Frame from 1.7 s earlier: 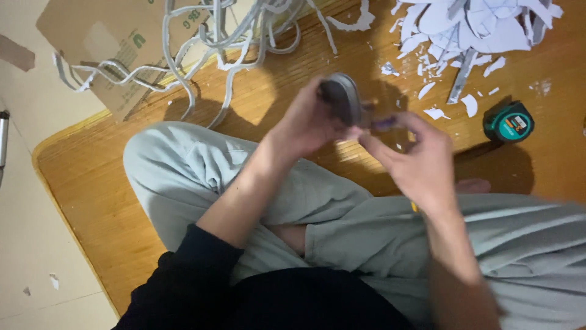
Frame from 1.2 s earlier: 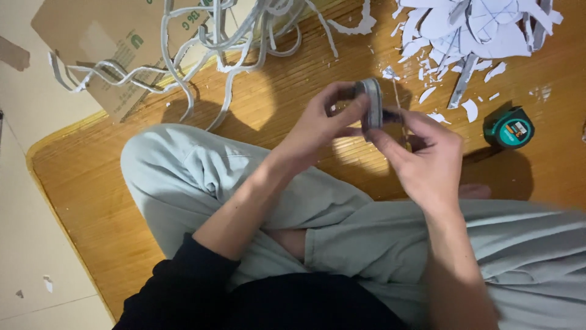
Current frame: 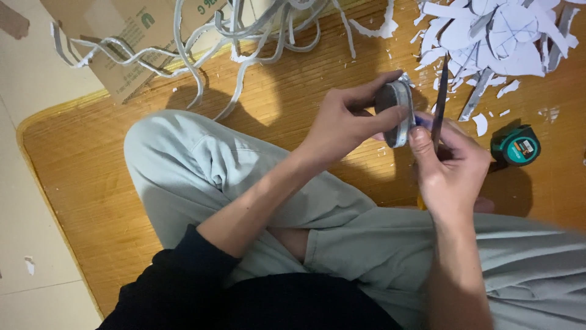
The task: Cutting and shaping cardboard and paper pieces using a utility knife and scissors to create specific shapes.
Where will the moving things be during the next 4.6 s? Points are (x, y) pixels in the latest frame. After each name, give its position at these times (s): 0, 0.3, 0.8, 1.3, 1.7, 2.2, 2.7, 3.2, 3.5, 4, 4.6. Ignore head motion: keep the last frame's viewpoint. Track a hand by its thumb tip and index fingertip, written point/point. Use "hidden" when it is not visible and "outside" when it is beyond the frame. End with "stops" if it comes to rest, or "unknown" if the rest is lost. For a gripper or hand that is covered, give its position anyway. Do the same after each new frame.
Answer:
heart-shaped layered cardboard piece: (396, 111) (398, 105) (382, 84) (372, 72) (383, 80) (403, 119) (400, 120) (377, 86) (371, 80) (416, 134) (399, 112)
yellow-handled knife: (436, 133) (439, 130) (430, 136) (412, 142) (416, 143) (417, 151) (411, 150) (414, 146) (429, 151) (447, 145) (450, 132)
left hand: (399, 120)/(403, 75) (400, 134)/(404, 71) (387, 109)/(376, 45) (383, 104)/(366, 34) (391, 115)/(382, 45) (402, 148)/(405, 85) (402, 147)/(403, 82) (392, 114)/(372, 51) (385, 115)/(333, 26) (404, 153)/(436, 112) (382, 138)/(370, 51)
right hand: (410, 129)/(416, 115) (411, 130)/(418, 114) (424, 138)/(419, 122) (416, 153)/(413, 178) (422, 154)/(412, 164) (417, 149)/(409, 161) (418, 144)/(410, 189) (420, 148)/(417, 191) (424, 154)/(421, 159) (412, 141)/(416, 123) (407, 137)/(421, 116)

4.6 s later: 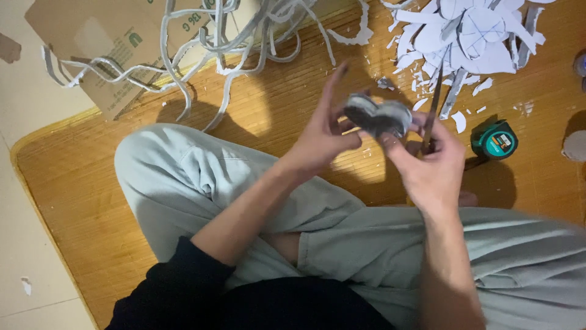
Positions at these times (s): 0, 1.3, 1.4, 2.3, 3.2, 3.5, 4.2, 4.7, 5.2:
heart-shaped layered cardboard piece: (378, 116) (363, 105) (362, 102) (351, 83) (369, 101) (368, 98) (371, 112) (359, 120) (361, 121)
yellow-handled knife: (428, 133) (407, 146) (411, 141) (398, 139) (379, 151) (384, 149) (385, 156) (364, 149) (369, 147)
left hand: (364, 142)/(348, 61) (372, 122)/(359, 77) (371, 119)/(355, 73) (357, 111)/(343, 55) (372, 128)/(357, 76) (371, 121)/(356, 73) (369, 136)/(373, 85) (364, 140)/(365, 99) (365, 144)/(361, 101)
right hand: (388, 140)/(400, 119) (384, 136)/(375, 128) (379, 139)/(377, 126) (399, 143)/(396, 123) (378, 145)/(372, 134) (380, 147)/(380, 135) (386, 158)/(382, 151) (371, 156)/(361, 154) (373, 157)/(363, 151)

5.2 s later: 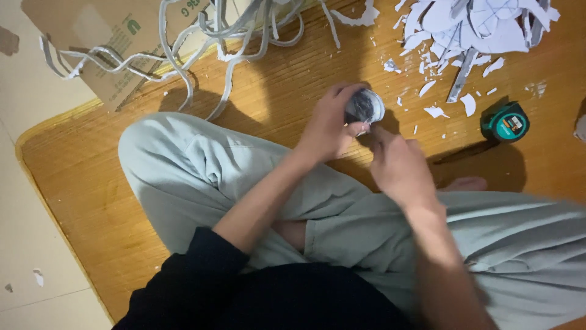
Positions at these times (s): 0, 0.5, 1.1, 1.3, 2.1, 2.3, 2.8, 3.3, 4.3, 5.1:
heart-shaped layered cardboard piece: (364, 107) (364, 109) (363, 110) (357, 108) (354, 107) (351, 105) (348, 97) (346, 95) (337, 90) (342, 75)
yellow-handled knife: (374, 134) (374, 136) (369, 133) (374, 139) (372, 134) (370, 134) (369, 134) (362, 131) (345, 121) (353, 106)
left hand: (369, 132)/(365, 87) (369, 129)/(360, 87) (366, 127)/(357, 86) (364, 125)/(349, 88) (364, 123)/(347, 85) (361, 124)/(343, 86) (365, 107)/(344, 86) (354, 91)/(347, 89) (336, 78)/(342, 104) (349, 63)/(338, 94)
right hand: (378, 145)/(367, 139) (383, 150)/(369, 142) (365, 143)/(362, 127) (383, 146)/(379, 155) (372, 161)/(372, 160) (373, 164)/(375, 163) (371, 156)/(374, 159) (364, 159)/(363, 152) (356, 150)/(352, 142) (365, 134)/(369, 130)

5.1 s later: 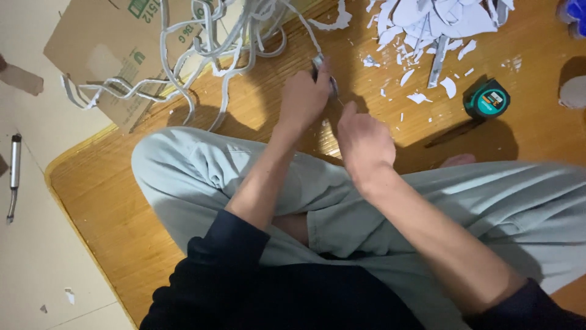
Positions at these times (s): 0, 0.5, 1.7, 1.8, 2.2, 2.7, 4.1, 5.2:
heart-shaped layered cardboard piece: (323, 75) (336, 94) (339, 100) (338, 99) (321, 94) (336, 111) (348, 117) (340, 115)
yellow-handled knife: (340, 103) (355, 119) (364, 123) (363, 122) (362, 127) (369, 114) (365, 92) (365, 92)
left hand: (327, 63)/(323, 93) (347, 93)/(328, 80) (339, 105)/(333, 83) (337, 106)/(334, 82) (328, 97)/(322, 84) (338, 135)/(325, 73) (353, 136)/(346, 81) (348, 129)/(339, 89)
right hand: (354, 127)/(358, 124) (358, 139)/(355, 142) (366, 128)/(370, 151) (365, 130)/(369, 152) (365, 138)/(359, 158) (369, 92)/(372, 94) (358, 123)/(353, 100) (344, 135)/(348, 101)

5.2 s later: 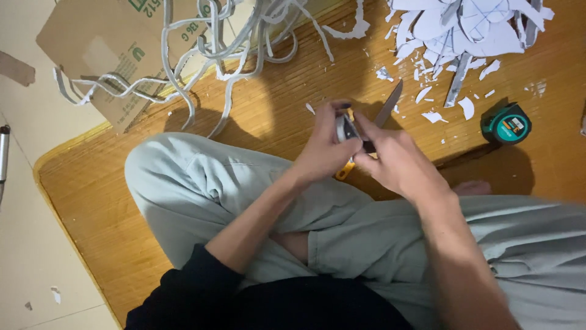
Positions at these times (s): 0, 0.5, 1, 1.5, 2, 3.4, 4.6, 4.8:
heart-shaped layered cardboard piece: (350, 131) (361, 140) (364, 139) (364, 141) (366, 141) (361, 144) (351, 130) (350, 128)
left hand: (357, 146)/(350, 103) (367, 163)/(365, 104) (369, 157)/(370, 109) (368, 164)/(372, 104) (363, 166)/(369, 106) (361, 169)/(362, 104) (348, 149)/(363, 95) (347, 144)/(360, 93)
right hand: (353, 155)/(360, 117) (366, 150)/(357, 129) (367, 140)/(365, 137) (367, 145)/(366, 137) (370, 145)/(367, 147) (369, 157)/(367, 159) (361, 151)/(365, 114) (361, 149)/(368, 108)

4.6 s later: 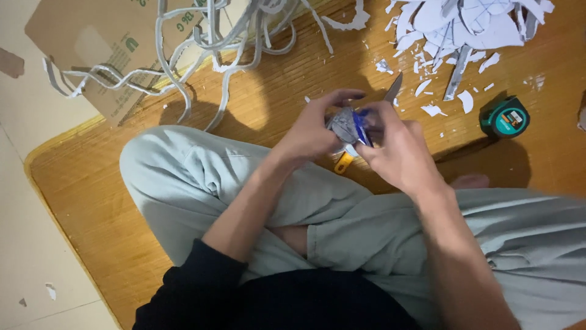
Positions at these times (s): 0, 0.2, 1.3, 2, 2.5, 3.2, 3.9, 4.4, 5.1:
heart-shaped layered cardboard piece: (350, 126) (348, 125) (349, 103) (345, 99) (340, 92) (323, 85) (324, 90) (317, 90) (332, 96)
left hand: (346, 145)/(361, 91) (346, 140)/(359, 89) (362, 120)/(348, 60) (357, 111)/(341, 55) (343, 113)/(336, 55) (318, 86)/(319, 56) (325, 85)/(322, 57) (316, 83)/(327, 55) (339, 105)/(324, 66)
right hand: (360, 148)/(364, 111) (359, 146)/(367, 104) (436, 89)/(413, 80) (380, 112)/(371, 105) (447, 84)/(435, 102) (419, 85)/(398, 85) (448, 77)/(418, 76) (499, 77)/(417, 55) (345, 139)/(382, 114)

